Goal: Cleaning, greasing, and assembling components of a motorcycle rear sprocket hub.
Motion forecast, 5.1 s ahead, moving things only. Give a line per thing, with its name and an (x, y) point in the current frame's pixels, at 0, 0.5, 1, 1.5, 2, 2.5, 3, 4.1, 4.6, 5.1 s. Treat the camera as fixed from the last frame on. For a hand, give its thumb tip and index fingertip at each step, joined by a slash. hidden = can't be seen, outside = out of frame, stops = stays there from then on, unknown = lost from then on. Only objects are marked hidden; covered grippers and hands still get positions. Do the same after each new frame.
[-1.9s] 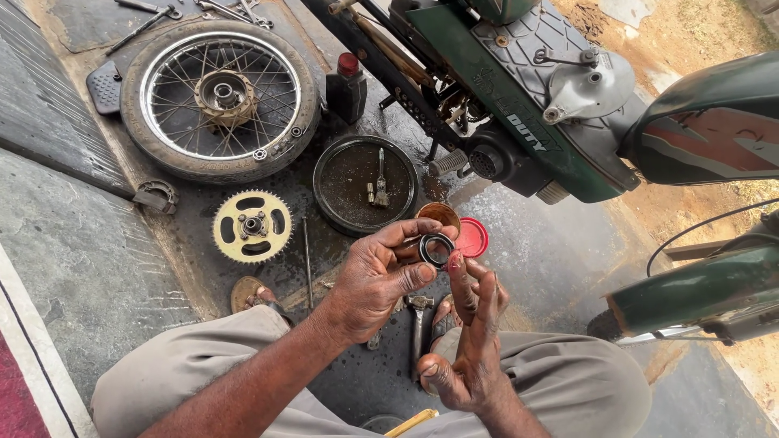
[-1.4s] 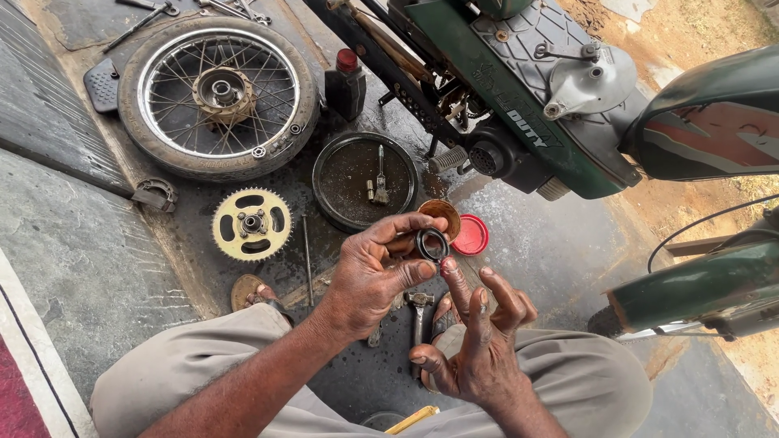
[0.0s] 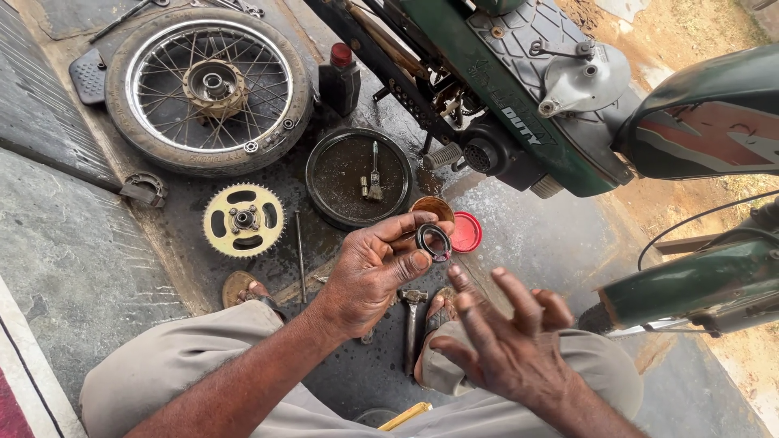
black rubber oil seal: (433, 241) (431, 236) (387, 200) (353, 170) (356, 170) (361, 178) (360, 178) (426, 216) (449, 253) (458, 252)
left hand: (427, 258)/(437, 220) (424, 256)/(436, 215) (379, 217)/(387, 176) (341, 180)/(356, 156) (347, 180)/(359, 156) (353, 188)/(366, 165) (356, 188)/(370, 171) (403, 220)/(428, 185) (426, 250)/(456, 225) (433, 252)/(462, 222)
right hand: (440, 344)/(459, 290) (447, 353)/(494, 265) (483, 231)/(495, 198) (439, 233)/(432, 208) (434, 233)/(432, 221) (413, 250)/(409, 218) (417, 246)/(416, 225) (511, 331)/(569, 240) (437, 368)/(513, 283) (496, 357)/(569, 261)

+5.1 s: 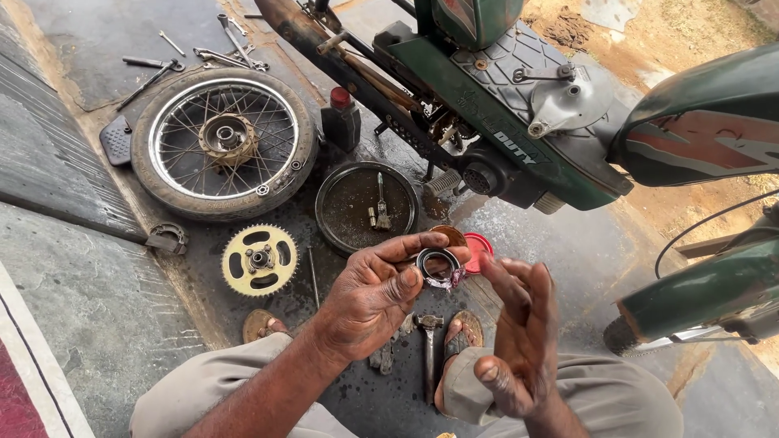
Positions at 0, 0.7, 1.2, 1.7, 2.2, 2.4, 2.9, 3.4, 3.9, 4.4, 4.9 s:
black rubber oil seal: (438, 266) (441, 261) (444, 268) (434, 263) (444, 270) (446, 269) (444, 269) (449, 275) (451, 276) (448, 271) (441, 279)
left hand: (414, 268)/(441, 239) (430, 279)/(439, 230) (437, 299)/(441, 242) (438, 293)/(431, 241) (433, 296)/(435, 242) (440, 302)/(439, 244) (446, 293)/(443, 241) (451, 307)/(444, 239) (453, 308)/(448, 243) (446, 299)/(443, 241) (445, 297)/(437, 239)
right hand: (482, 361)/(539, 264) (521, 371)/(531, 261) (467, 376)/(517, 272) (434, 378)/(485, 284) (469, 369)/(509, 266) (471, 362)/(507, 261) (501, 353)/(474, 261) (522, 377)/(513, 273) (476, 370)/(503, 278) (436, 364)/(492, 277) (458, 369)/(515, 276)

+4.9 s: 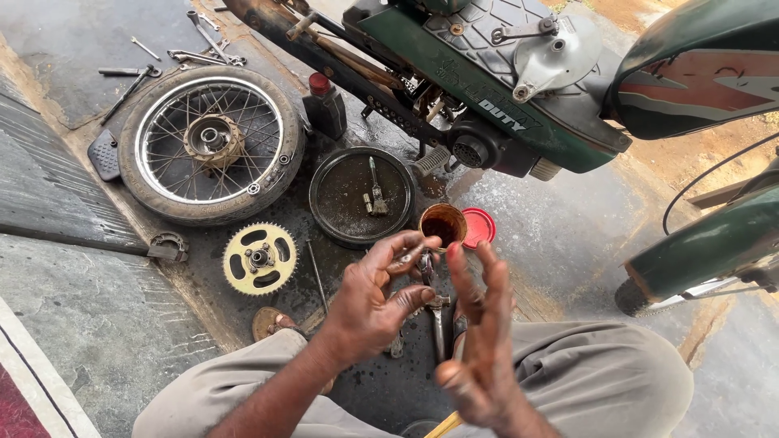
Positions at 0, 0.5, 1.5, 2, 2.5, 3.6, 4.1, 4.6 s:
black rubber oil seal: (426, 269) (430, 269) (439, 281) stops
left hand: (431, 288)/(419, 227) (408, 275)/(437, 242) (415, 282)/(443, 253) (416, 283)/(444, 254) (413, 282)/(441, 254) (420, 289)/(443, 258) (412, 283)/(438, 248) (413, 286)/(440, 252)
right hand: (442, 367)/(499, 262) (438, 378)/(480, 290) (520, 326)/(513, 232) (464, 342)/(496, 245) (457, 348)/(485, 261) (495, 326)/(489, 224) (534, 316)/(510, 235) (488, 340)/(505, 249)

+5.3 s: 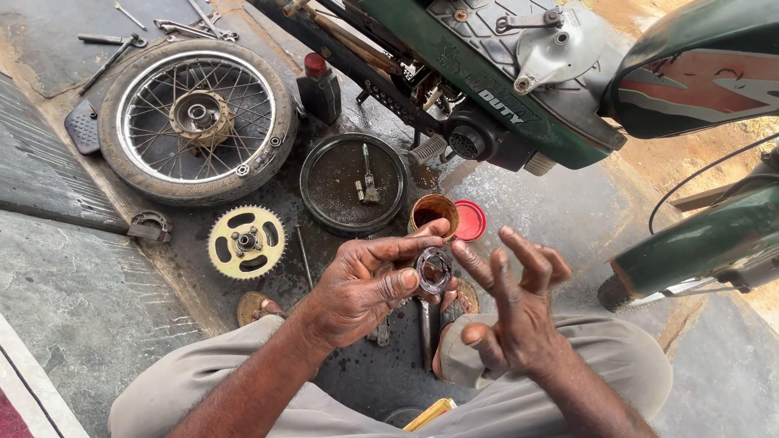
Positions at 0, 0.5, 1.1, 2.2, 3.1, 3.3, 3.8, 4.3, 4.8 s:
left hand: (412, 274)/(440, 239) (404, 272)/(432, 234) (406, 270)/(438, 236) (423, 288)/(444, 252) (414, 284)/(439, 247) (410, 280)/(438, 242) (419, 289)/(442, 248) (422, 287)/(443, 247) (437, 300)/(450, 252)
right hand: (464, 332)/(492, 248) (481, 327)/(511, 238) (476, 352)/(499, 252) (535, 320)/(516, 218) (506, 339)/(514, 241) (515, 331)/(528, 233) (460, 346)/(488, 261) (465, 345)/(495, 253) (482, 329)/(509, 237)

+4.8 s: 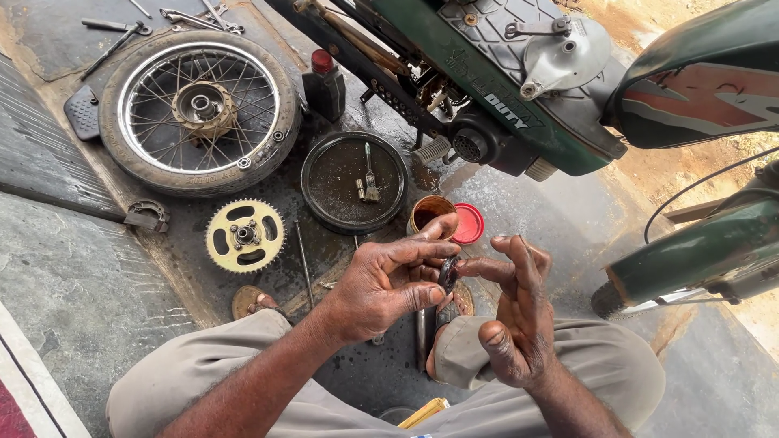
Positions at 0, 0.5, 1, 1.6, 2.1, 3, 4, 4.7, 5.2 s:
black rubber oil seal: (448, 273) (455, 266) (477, 265) (481, 267) hidden hidden (183, 201) (233, 207) (237, 210)
left hand: (442, 298)/(457, 252) (443, 291)/(450, 242) (432, 288)/(445, 239) (431, 288)/(447, 243) (419, 277)/(446, 238) (413, 272)/(433, 231) (243, 217)/(245, 190) (283, 240)/(259, 209) (285, 240)/(272, 226)
right hand: (487, 328)/(517, 238) (509, 310)/(516, 243) (443, 352)/(485, 273) (446, 347)/(490, 260) (466, 352)/(499, 257) (437, 360)/(478, 284) (398, 251)/(397, 227) (375, 254)/(377, 239) (377, 259)/(379, 244)

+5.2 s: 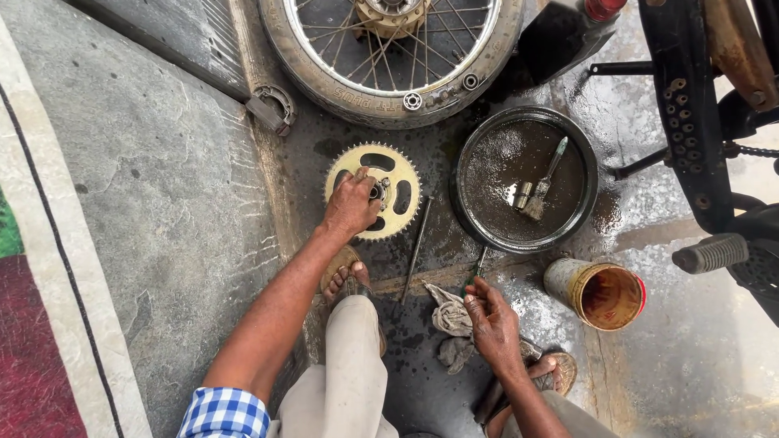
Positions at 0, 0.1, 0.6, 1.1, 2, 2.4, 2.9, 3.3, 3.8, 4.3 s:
black rubber oil seal: (375, 191) (373, 191) (364, 190) (367, 197) (366, 203) (381, 209) stops
gold sprocket with hub: (374, 191) (374, 191) (374, 191) (375, 198) (381, 206) (380, 206) (379, 197) (394, 210) (399, 209) (404, 211)
long steel rod: (416, 249) (416, 249) (416, 249) (416, 249) (416, 249) (416, 249) (416, 249) (426, 266) (478, 264) (415, 222)
dirty grey rag: (454, 326) (454, 326) (454, 326) (454, 326) (454, 326) (454, 326) (480, 351) stops
left hand: (374, 205)/(369, 181) (374, 205)/(368, 181) (371, 208)/(365, 179) (367, 210)/(353, 179) (371, 212)/(331, 172) (367, 211)/(322, 172) (364, 224)/(322, 200) (395, 248)/(354, 217) (398, 224)/(395, 204) (402, 225)/(400, 211)
right hand: (468, 300)/(476, 280) (467, 300)/(475, 280) (466, 298)/(473, 277) (389, 203)/(421, 183) (387, 213)/(430, 175) (407, 219)/(443, 182) (469, 337)/(469, 326) (423, 273)/(438, 264) (464, 273)/(460, 273) (424, 218)/(429, 209)

